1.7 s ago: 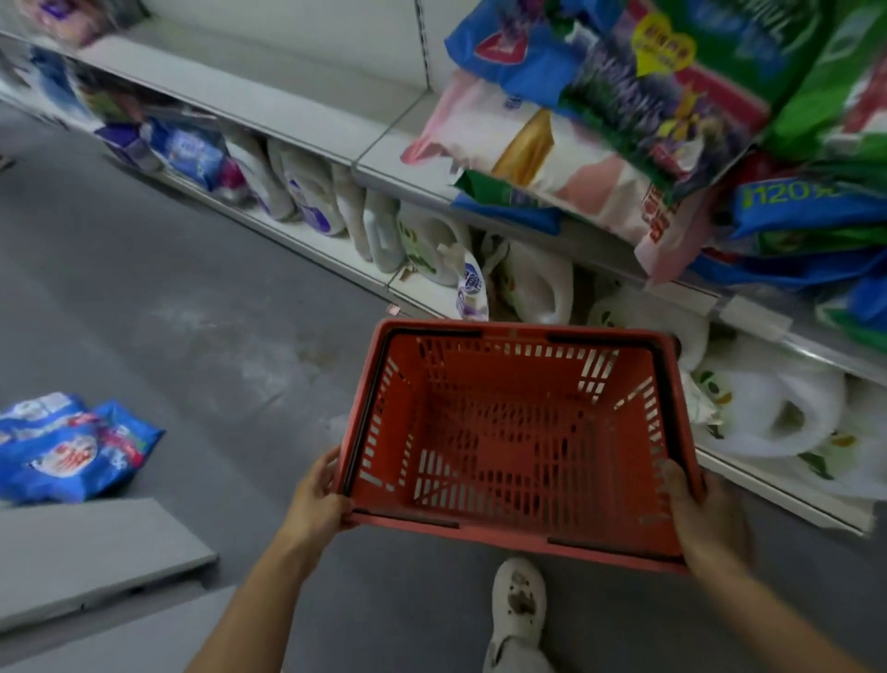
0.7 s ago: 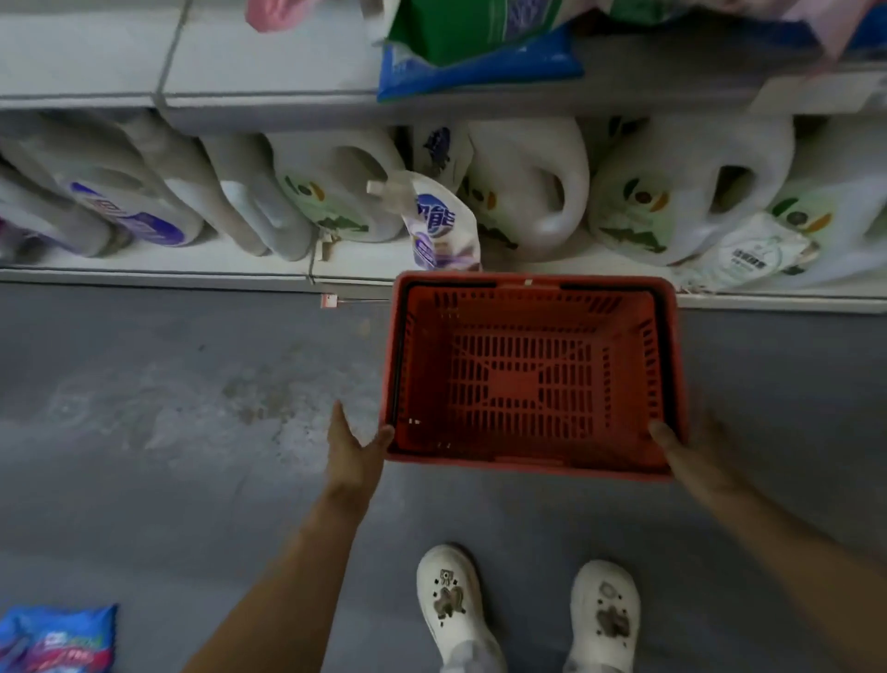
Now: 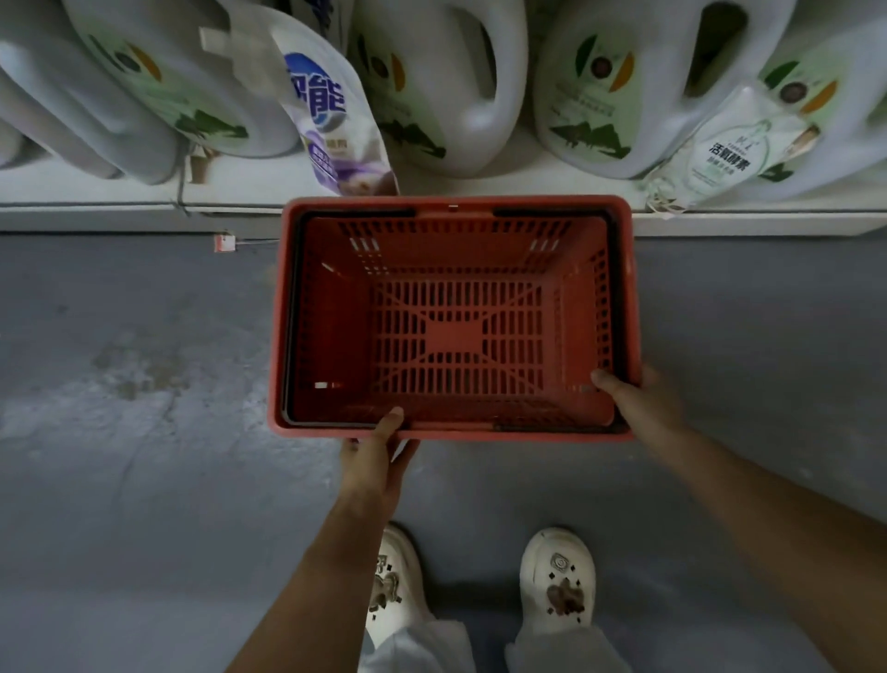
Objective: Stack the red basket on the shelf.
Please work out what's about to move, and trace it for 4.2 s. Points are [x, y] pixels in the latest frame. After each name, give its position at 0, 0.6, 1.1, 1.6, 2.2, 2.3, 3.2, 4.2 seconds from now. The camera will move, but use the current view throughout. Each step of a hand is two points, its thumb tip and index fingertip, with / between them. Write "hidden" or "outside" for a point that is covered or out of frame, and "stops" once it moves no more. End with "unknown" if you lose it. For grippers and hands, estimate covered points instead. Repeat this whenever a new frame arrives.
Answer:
stack of red shopping baskets: [455, 319] [433, 374] [320, 379] hidden hidden hidden hidden hidden
left hand: [404, 418]/[388, 413] [328, 503]/[309, 524] unknown
right hand: [597, 373]/[609, 354] [690, 447]/[685, 402] unknown

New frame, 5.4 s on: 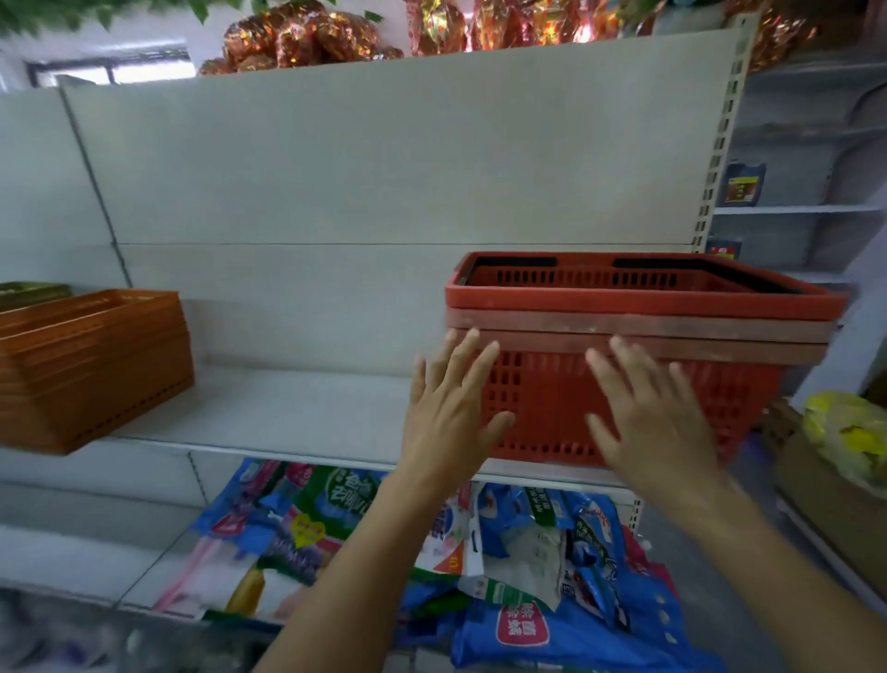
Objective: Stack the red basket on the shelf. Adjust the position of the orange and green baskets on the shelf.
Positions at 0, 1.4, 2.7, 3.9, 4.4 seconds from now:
stack of orange baskets: [90, 368] [89, 374] [306, 385] [387, 365] [387, 365]
left hand: [504, 415]/[488, 346] outside [218, 390]/[213, 324] [156, 412]/[169, 392] outside
right hand: [579, 429]/[585, 360] outside/[69, 328] [253, 383]/[289, 334] [191, 406]/[204, 385] outside

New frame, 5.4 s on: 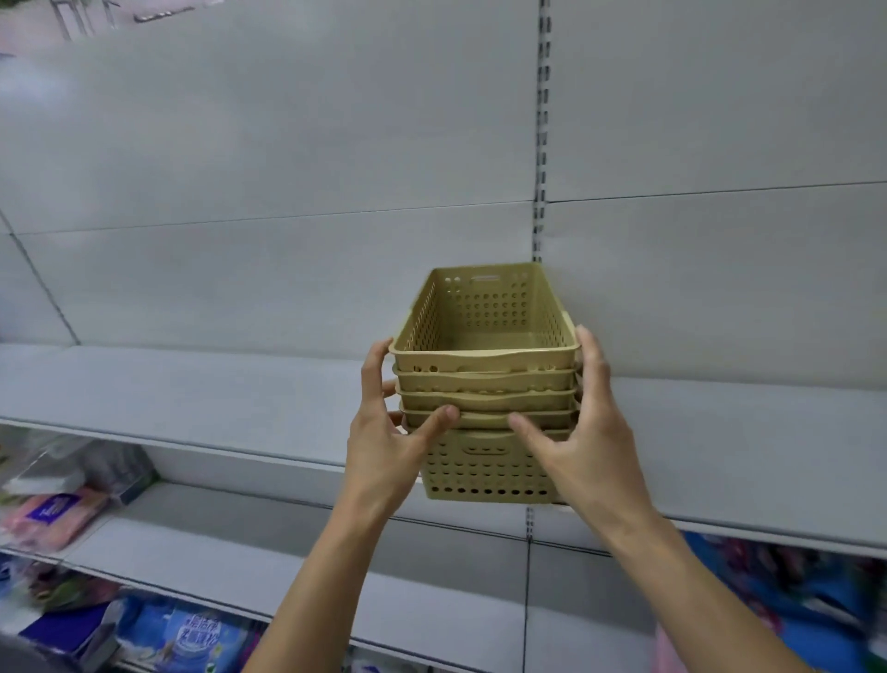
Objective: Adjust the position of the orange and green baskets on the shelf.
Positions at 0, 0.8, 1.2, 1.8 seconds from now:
stack of olive green baskets: [485, 382] outside outside outside
left hand: [472, 411]/[402, 335] outside outside outside
right hand: [518, 421]/[592, 323] outside outside outside

